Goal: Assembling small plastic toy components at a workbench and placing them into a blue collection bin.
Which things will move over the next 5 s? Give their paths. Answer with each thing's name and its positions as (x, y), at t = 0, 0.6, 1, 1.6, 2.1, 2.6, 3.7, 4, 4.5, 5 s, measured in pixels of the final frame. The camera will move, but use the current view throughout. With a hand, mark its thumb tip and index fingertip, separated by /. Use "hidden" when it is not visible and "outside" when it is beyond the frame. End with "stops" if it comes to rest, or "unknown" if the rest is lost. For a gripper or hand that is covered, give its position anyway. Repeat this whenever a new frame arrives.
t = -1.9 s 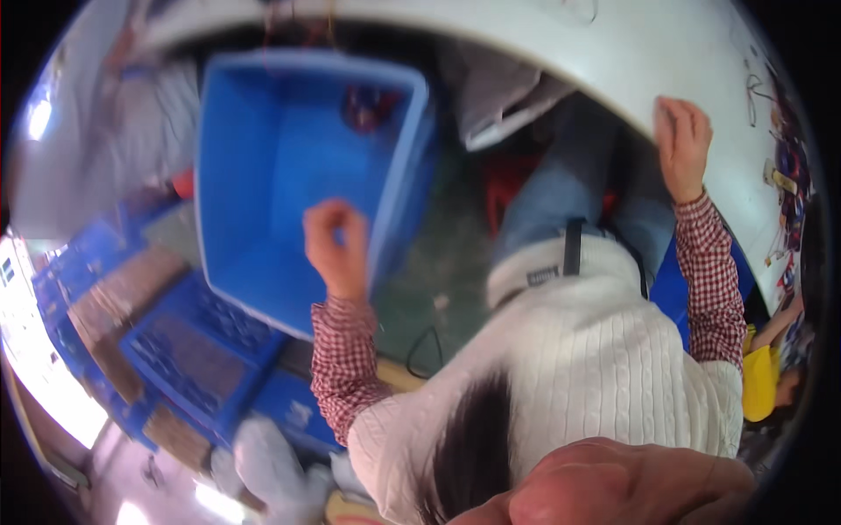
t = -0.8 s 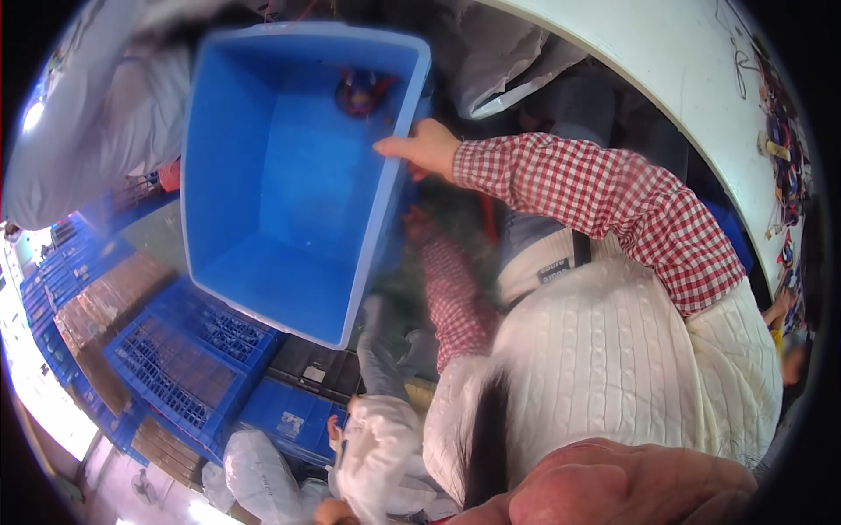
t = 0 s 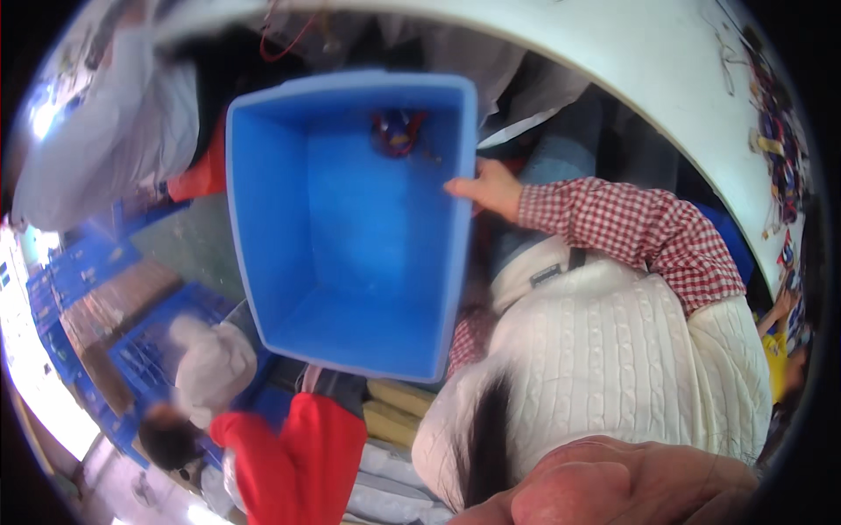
light blue plastic bin: (352, 220) (380, 189) (413, 207) (632, 220) stops
purple toy shell with red wings: hidden hidden hidden hidden hidden hidden (659, 38) (715, 91) stops
round dark blue toy base: hidden hidden hidden (772, 143) (763, 129) hidden (758, 189) (758, 189) (739, 191) (737, 187)
tan wired power test plug: hidden (779, 161) (779, 161) (779, 161) (779, 161) (779, 161) (779, 161) (764, 205) (776, 211) (764, 205)
left hand: (444, 253)/(451, 233) (478, 394)/(485, 384) (459, 308)/(461, 306) unknown
right hand: (451, 188)/(455, 177) (448, 152)/(455, 149) (456, 168)/(466, 150) (773, 159)/(765, 153) (769, 154)/(764, 152) unknown

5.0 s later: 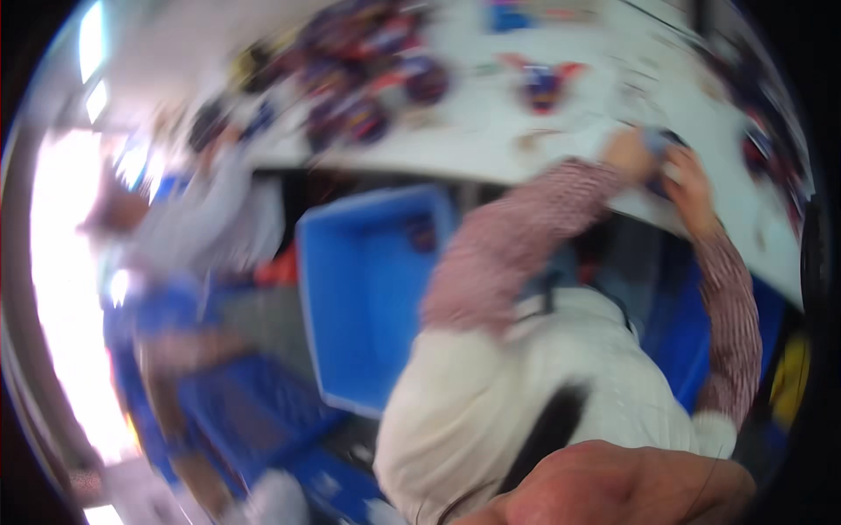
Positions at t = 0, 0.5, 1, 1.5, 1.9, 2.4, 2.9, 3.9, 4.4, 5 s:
tan wired power test plug: (671, 152) (667, 149) (664, 168) stops
small green wired circuit board: (560, 218) (560, 218) (560, 218) (560, 218) (564, 206) (575, 191) (581, 194) (576, 197) (525, 207) (529, 221)
left hand: (657, 156)/(640, 153) (637, 149)/(624, 125) (535, 208)/(532, 200) (515, 147)/(511, 133) (510, 140)/(510, 131) (511, 140)/(511, 136) (538, 188)/(544, 166) (517, 138)/(513, 130) (519, 142)/(516, 137) (516, 153)/(514, 137)
right hand: (668, 177)/(664, 148) (661, 150)/(660, 144) (659, 211)/(664, 196) (568, 237)/(570, 223) (562, 221)/(577, 205) (579, 197)/(587, 182) (574, 208)/(571, 206) (570, 209)/(565, 213) (519, 223)/(521, 199) (513, 225)/(509, 223)

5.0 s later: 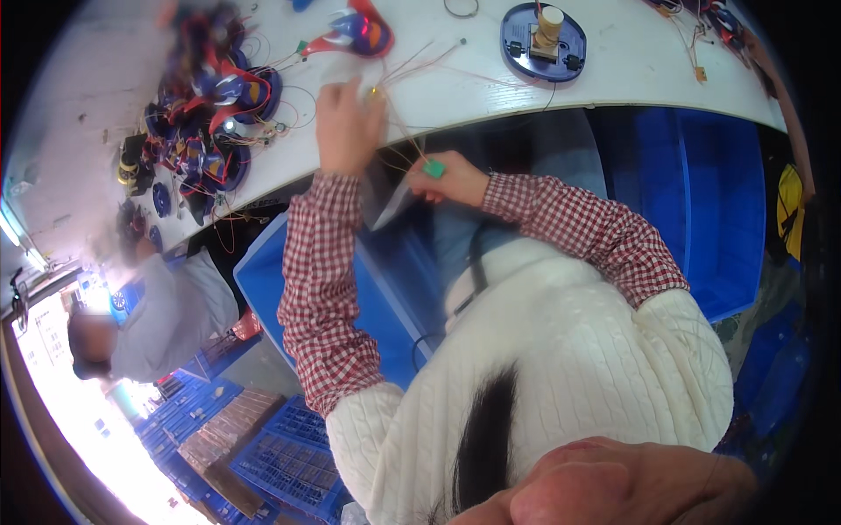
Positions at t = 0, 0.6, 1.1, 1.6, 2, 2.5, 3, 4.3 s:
tan wired power test plug: (547, 33) (547, 33) (547, 33) (547, 33) (547, 33) (547, 33) (547, 33) (566, 26)
left hand: (373, 106)/(363, 91) (409, 163)/(421, 151) (415, 163)/(426, 156) (424, 163)/(431, 159) (423, 163)/(426, 166) (429, 168)/(431, 174) (431, 166)/(433, 174) (555, 77)/(503, 10)
right hand: (413, 182)/(412, 182) (419, 178)/(421, 177) (447, 167)/(449, 158) (443, 177)/(443, 178) (454, 165)/(449, 156) (453, 176)/(449, 172) (454, 174)/(453, 172) (562, 25)/(561, 10)

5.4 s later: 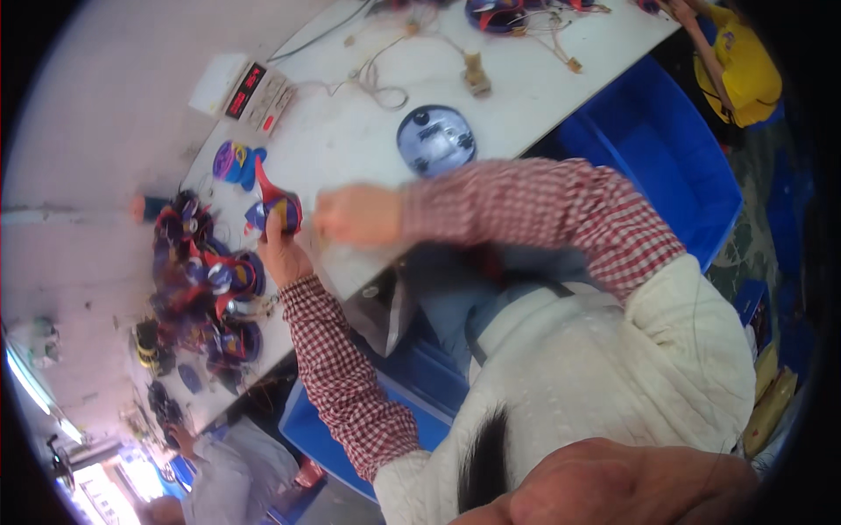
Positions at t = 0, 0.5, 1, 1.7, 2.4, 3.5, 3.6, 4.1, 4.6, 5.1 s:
purple toy shell with red wings: (277, 210) (412, 138) (289, 380) (360, 388) (300, 305) stops
round dark blue toy base: (436, 140) (446, 149) (357, 334) hidden hidden hidden hidden hidden hidden hidden
purple toy shell with red wings: hidden hidden hidden hidden (481, 10) outside outside (283, 87) (297, 101) (305, 95)
round dark blue toy base: hidden hidden hidden hidden hidden hidden hidden (422, 22) (417, 44) (412, 52)
left hand: (277, 213)/(278, 206) (437, 144)/(423, 131) (341, 329)/(314, 303) (350, 388)/(349, 392) (312, 301)/(298, 289) outside outside (259, 102)/(293, 33) (296, 98)/(305, 84) (322, 93)/(324, 69)
right hand: (332, 231)/(328, 226) (448, 104)/(445, 101) (336, 260)/(308, 248) (455, 279)/(451, 264) (510, 1)/(513, 4) outside outside (459, 11)/(453, 13) (439, 41)/(442, 57) (480, 3)/outside

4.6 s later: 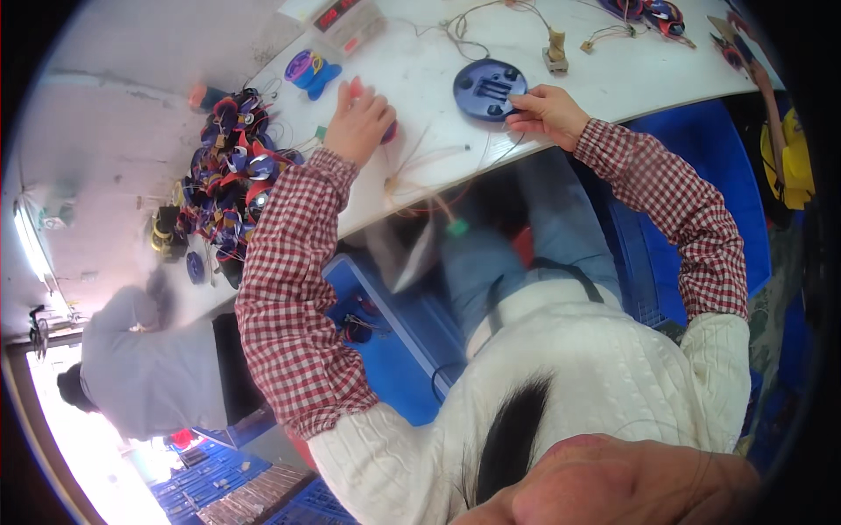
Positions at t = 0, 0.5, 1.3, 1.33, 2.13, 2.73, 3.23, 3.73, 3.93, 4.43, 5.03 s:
tan wired power test plug: (556, 52) (556, 52) (502, 96) (502, 96) (503, 82) stops
round dark blue toy base: (490, 91) (484, 97) (499, 104) (499, 103) (514, 85) stops
small green wired circuit board: (457, 227) (457, 227) (457, 227) (457, 227) (457, 227) (485, 214) (472, 209) (479, 216) (484, 217) (484, 222) (485, 227)
left hand: (376, 121)/(385, 109) (399, 125)/(402, 102) (466, 101)/(461, 96) (465, 101)/(461, 96) (413, 191)/(409, 180) (499, 247)/(501, 227) (489, 225)/(506, 221) (493, 229)/(501, 237) (489, 242)/(488, 240) (422, 191)/(405, 179) (414, 195)/(398, 187)
right hand: (510, 93)/(512, 104) (557, 53)/(566, 42) (503, 105)/(498, 90) (503, 105)/(498, 90) (529, 167)/(531, 152) (495, 226)/(492, 204) (490, 215)/(481, 210) (499, 221)/(495, 223) stops

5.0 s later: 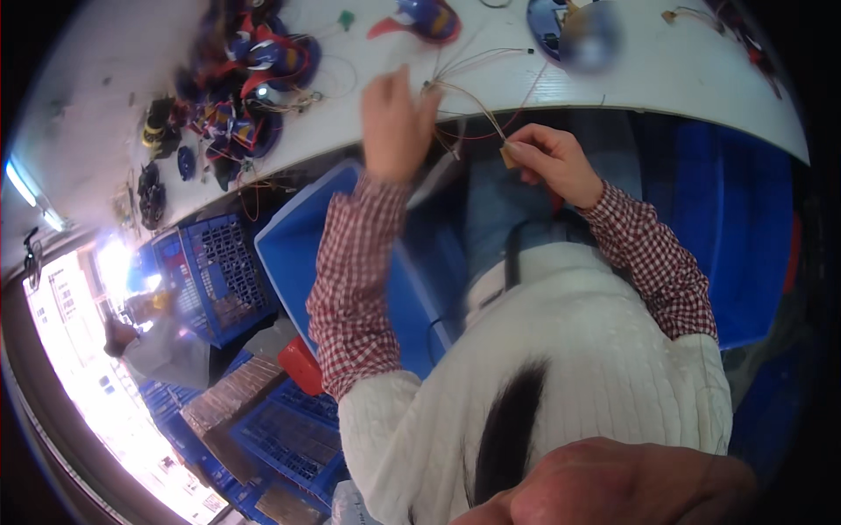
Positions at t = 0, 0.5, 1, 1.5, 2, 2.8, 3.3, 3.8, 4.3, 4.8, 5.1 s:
tan wired power test plug: (567, 24) (567, 24) (567, 24) (567, 24) (567, 24) (567, 24) (567, 24) (567, 24) (567, 24) (563, 46) (576, 56)
round dark blue toy base: (568, 29) (568, 29) (568, 29) (568, 29) (568, 29) (568, 29) (568, 29) (568, 29) (568, 29) (559, 54) (557, 57)
small green wired circuit board: (509, 156) (514, 157) (521, 145) (506, 165) (501, 164) (492, 170) (495, 163) (496, 164) (498, 157) hidden hidden
left hand: (434, 98)/(419, 86) (468, 149)/(450, 133) (462, 183)/(473, 170) (484, 175)/(492, 173) (494, 166)/(500, 174) (483, 169)/(484, 177) (486, 166)/(487, 176) (486, 166)/(488, 176) (485, 169)/(471, 156) (568, 94)/(531, 20) (570, 102)/(539, 36)
right hand: (516, 149)/(510, 150) (516, 151)/(508, 154) (526, 137)/(519, 138) (510, 158)/(504, 154) (508, 163)/(505, 154) (510, 175)/(507, 170) (511, 172)/(508, 167) unknown

